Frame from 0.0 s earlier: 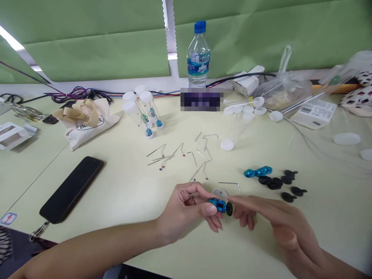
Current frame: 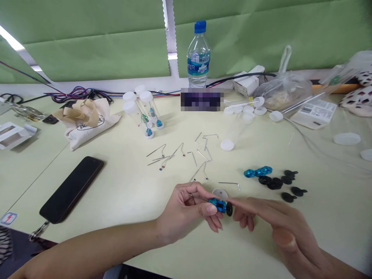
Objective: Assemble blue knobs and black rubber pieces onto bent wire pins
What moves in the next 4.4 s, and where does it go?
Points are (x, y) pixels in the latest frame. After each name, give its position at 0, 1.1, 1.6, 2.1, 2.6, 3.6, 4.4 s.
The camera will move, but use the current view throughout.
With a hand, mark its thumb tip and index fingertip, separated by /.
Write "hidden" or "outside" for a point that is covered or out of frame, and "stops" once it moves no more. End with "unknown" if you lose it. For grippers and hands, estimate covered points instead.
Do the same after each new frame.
blue knob with wire pin: (219, 205) (217, 204) (227, 210) (254, 236) (293, 245) hidden hidden
black rubber piece: (230, 208) (228, 207) (240, 214) (269, 238) (300, 239) hidden hidden
left hand: (187, 210)/(185, 206) (184, 206)/(183, 204) (190, 215)/(188, 209) (194, 230)/(191, 220) (203, 222)/(200, 211) unknown
right hand: (257, 240)/(200, 201) (257, 242)/(198, 209) (248, 243)/(203, 225) outside/(209, 234) (236, 236)/(213, 212) unknown

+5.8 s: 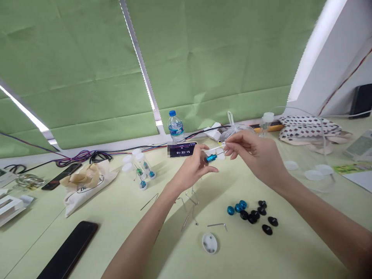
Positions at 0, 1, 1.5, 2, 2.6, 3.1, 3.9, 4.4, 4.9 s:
blue knob with wire pin: (212, 157) (206, 177) (204, 187) (212, 183) stops
long silver hex key: (217, 225) (217, 225) (217, 225) (217, 225) (217, 225) (217, 225) (217, 225) (222, 219) (227, 212)
clear tube with white cap: (205, 164) (205, 166) (206, 178) (211, 174) stops
left hand: (190, 170)/(179, 153) (189, 169)/(184, 157) (192, 171)/(189, 166) (190, 175)/(178, 167) (170, 164)/(162, 149) (190, 265)/(182, 232) (175, 219)/(181, 221) (179, 216)/(181, 224) (192, 214)/(192, 218)
right hand: (198, 145)/(197, 147) (194, 157)/(190, 172) (203, 150)/(188, 173) (201, 153)/(215, 179) (203, 188)/(219, 198) unknown

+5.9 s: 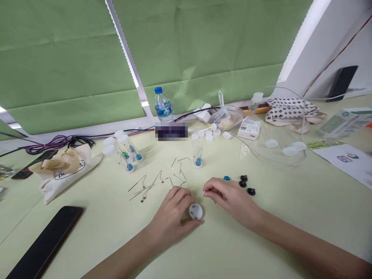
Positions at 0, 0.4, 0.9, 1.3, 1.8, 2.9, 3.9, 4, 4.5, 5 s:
blue knob: (212, 184) (212, 184) (212, 184) (212, 184) (212, 184) (196, 187) stops
long silver hex key: (205, 192) (205, 192) (205, 190) (216, 169) (226, 168) (214, 173) (203, 194) (203, 194) (206, 190) (208, 191)
bent wire pin: hidden hidden hidden hidden hidden hidden hidden hidden (183, 179) (194, 179)
left hand: (170, 224)/(168, 210) (151, 196)/(154, 193) (151, 197)/(153, 202) (146, 193)/(151, 196) (158, 193)/(163, 190) (160, 187)/(158, 185) (127, 197)/(132, 204) (120, 204)/(130, 209) (159, 185)/(155, 186) (165, 182)/(165, 183)
right hand: (176, 193)/(179, 199) (179, 191)/(183, 198) (182, 191)/(186, 196) (194, 166)/(197, 171) (201, 164)/(206, 166) (193, 174)/(192, 177) (184, 193)/(182, 198) (184, 192)/(182, 196) (185, 188)/(182, 192) (187, 187)/(184, 192)

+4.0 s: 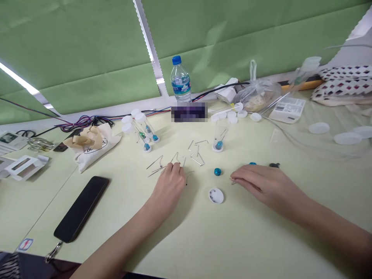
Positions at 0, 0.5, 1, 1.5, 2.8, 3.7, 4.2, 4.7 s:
long silver hex key: (234, 182) (238, 178) (241, 180) (241, 180) (262, 162) (244, 185) (233, 195) (227, 191)
bent wire pin: hidden (207, 164) (221, 165) (221, 166) (226, 163) stops
left hand: (138, 183)/(147, 188) (180, 168)/(176, 168) (187, 166)/(186, 167) (187, 167)/(188, 169) (181, 177)/(179, 167) (186, 203)/(188, 191) (185, 202)/(191, 185) (185, 202)/(189, 188)
right hand: (209, 178)/(205, 182) (211, 174)/(206, 177) (213, 173)/(209, 178) (213, 173)/(208, 178) (232, 160)/(229, 164) (215, 183)/(220, 187) (213, 189)/(212, 197) (203, 193)/(204, 198)

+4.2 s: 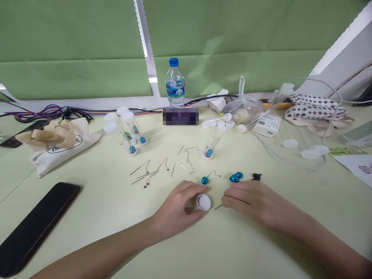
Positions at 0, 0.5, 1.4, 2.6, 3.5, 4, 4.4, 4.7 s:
blue knob: (205, 180) (205, 180) (205, 180) (205, 180) (202, 189) (197, 187) stops
long silver hex key: (220, 206) (214, 202) (210, 204) (227, 189) (221, 184) (210, 187) stops
bent wire pin: (212, 172) (212, 172) (212, 172) (212, 172) (195, 171) (191, 168) (189, 170) (191, 172)
left hand: (174, 213)/(180, 195) (174, 212)/(178, 198) (174, 212)/(178, 201) (169, 195)/(171, 184) (183, 194)/(180, 187) (180, 189)/(181, 183) (179, 187)/(178, 184) (177, 187)/(178, 182)
right hand: (202, 200)/(199, 207) (192, 203)/(192, 208) (190, 205)/(186, 209) (202, 186)/(202, 193) (203, 186)/(205, 191) (201, 189)/(202, 195) (203, 194)/(202, 199) (203, 190)/(203, 197)

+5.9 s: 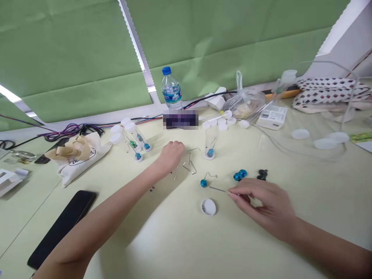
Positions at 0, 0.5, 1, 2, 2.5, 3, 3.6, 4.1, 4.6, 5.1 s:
blue knob: (204, 183) (204, 183) (204, 183) (201, 185) (203, 190) (204, 190) (202, 190) (201, 194) (199, 190) (199, 189)
long silver hex key: (220, 190) (226, 195) (228, 192) (209, 185) (208, 186) (208, 187) (207, 189) (208, 193) (210, 190) (206, 189)
bent wire pin: (208, 174) (208, 174) (208, 174) (195, 167) (197, 169) (199, 170) (206, 176) (208, 182) hidden hidden
short silver hex key: (196, 139) (223, 121) hidden hidden hidden hidden hidden hidden hidden hidden
left hand: (148, 153)/(152, 157) (186, 122)/(183, 122) (162, 131)/(165, 126) (178, 189)/(178, 183) (181, 192)/(180, 185) (182, 195)/(179, 187) (180, 192)/(181, 189) (180, 196)/(181, 195) stops
right hand: (204, 194)/(202, 201) (204, 196)/(204, 203) (207, 194)/(208, 202) (202, 187)/(203, 195) (199, 190)/(199, 196) (199, 192)/(199, 197) (198, 192)/(197, 197) (193, 196)/(200, 207) (191, 196)/(192, 192) (209, 202)/(194, 199)

